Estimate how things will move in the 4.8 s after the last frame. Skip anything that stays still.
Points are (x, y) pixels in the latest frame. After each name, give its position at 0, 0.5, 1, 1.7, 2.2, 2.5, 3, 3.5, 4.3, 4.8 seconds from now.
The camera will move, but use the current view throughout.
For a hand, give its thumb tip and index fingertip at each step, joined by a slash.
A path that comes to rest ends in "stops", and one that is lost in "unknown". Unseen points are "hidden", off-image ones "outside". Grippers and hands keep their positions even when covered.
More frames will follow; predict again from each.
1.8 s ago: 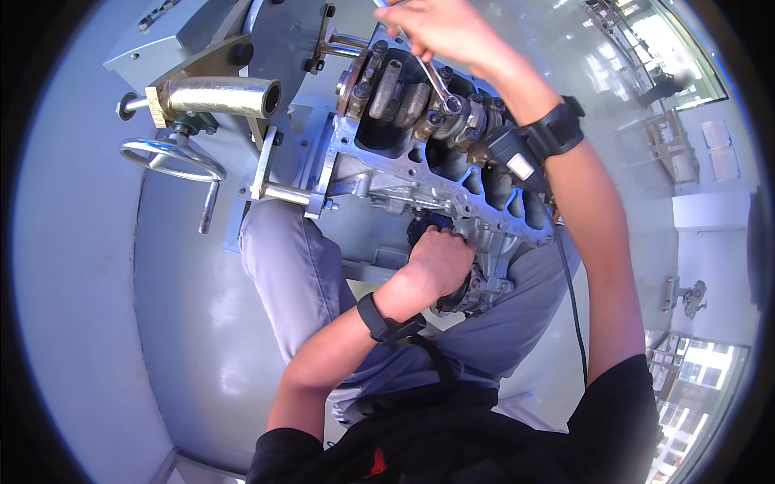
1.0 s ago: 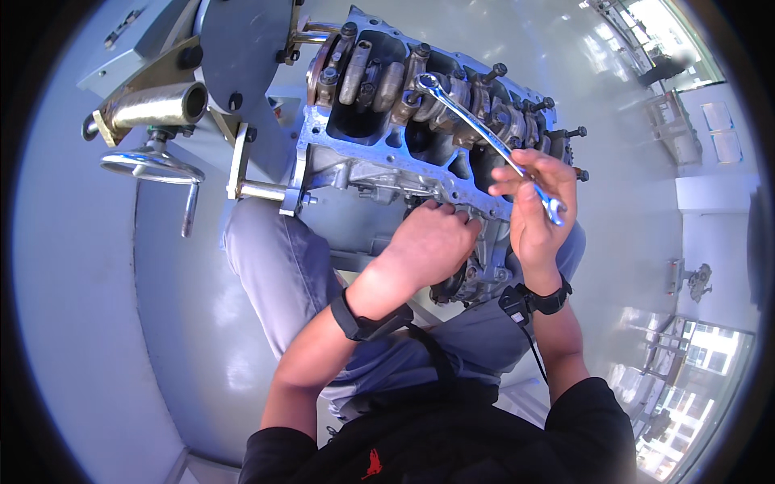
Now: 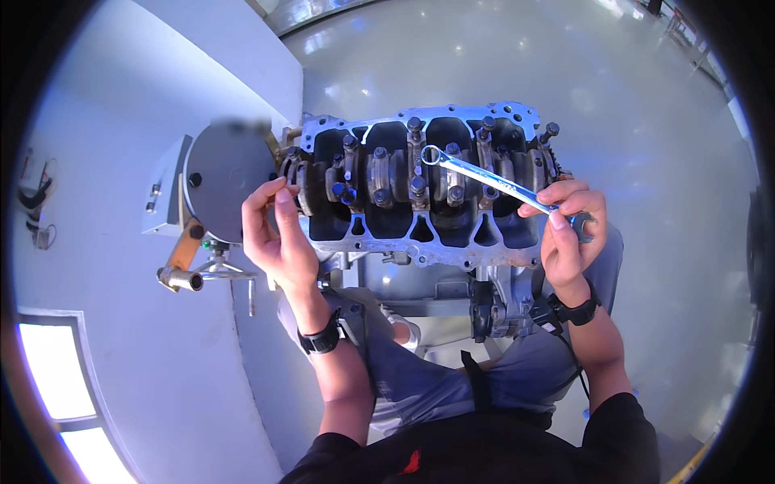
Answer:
silver combination wrench: (506, 186) (492, 191) (365, 251) (439, 83) (433, 102) (427, 134) (426, 137) (416, 143) (420, 140) (430, 117)
left hand: (282, 193)/(279, 180) (275, 193)/(272, 182) (279, 198)/(284, 188) (281, 197)/(285, 188) (283, 199)/(288, 187) (290, 195)/(293, 185) (303, 193)/(304, 180) (299, 197)/(302, 188) (297, 195)/(301, 184) (297, 193)/(300, 182)
right hand: (559, 214)/(565, 207) (527, 247)/(536, 229) (394, 329)/(398, 310) (481, 57)/(470, 43) (464, 82)/(457, 79) (458, 138)/(448, 129) (455, 156)/(441, 138) (443, 164)/(428, 152) (461, 184)/(422, 146) (467, 130)/(439, 114)

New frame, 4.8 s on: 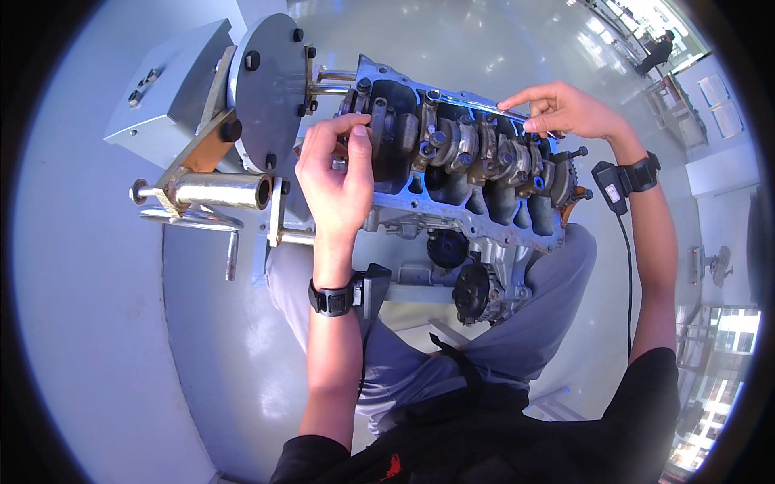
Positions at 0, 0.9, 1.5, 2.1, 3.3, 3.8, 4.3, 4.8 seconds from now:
silver combination wrench: (486, 108) (448, 61) (428, 53) hidden (399, 306) hidden hidden hidden
left hand: (361, 131)/(364, 121) (359, 131)/(361, 123) (366, 134)/(369, 125) (333, 154)/(334, 142) (380, 160)/(384, 146) (291, 333)/(281, 317) (292, 353)/(288, 346) (311, 335)/(302, 326)
right hand: (532, 132)/(506, 109) (455, 38)/(446, 30) (410, 20)/(396, 10) (338, 131)/(340, 110) (415, 342)/(418, 336) (435, 346)/(439, 348) (524, 347)/(518, 348) (479, 333)/(476, 333)

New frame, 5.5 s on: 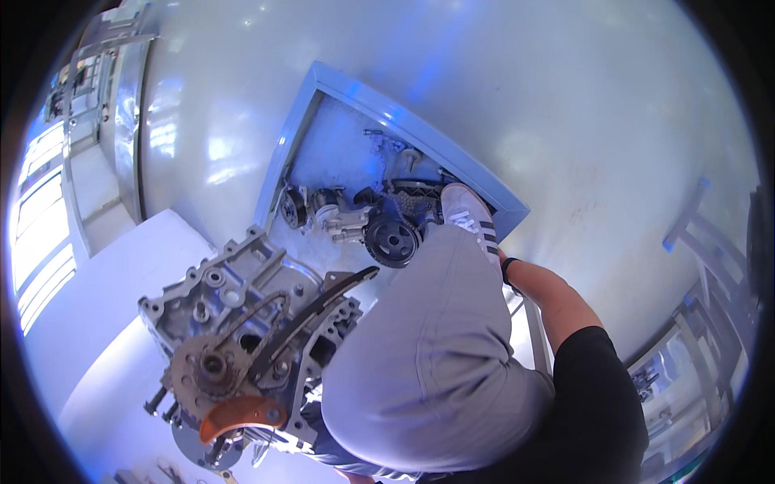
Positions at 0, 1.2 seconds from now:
left hand: (369, 382)/(356, 373) (447, 316)/(434, 294)
right hand: (478, 264)/(477, 262) (558, 279)/(557, 282)

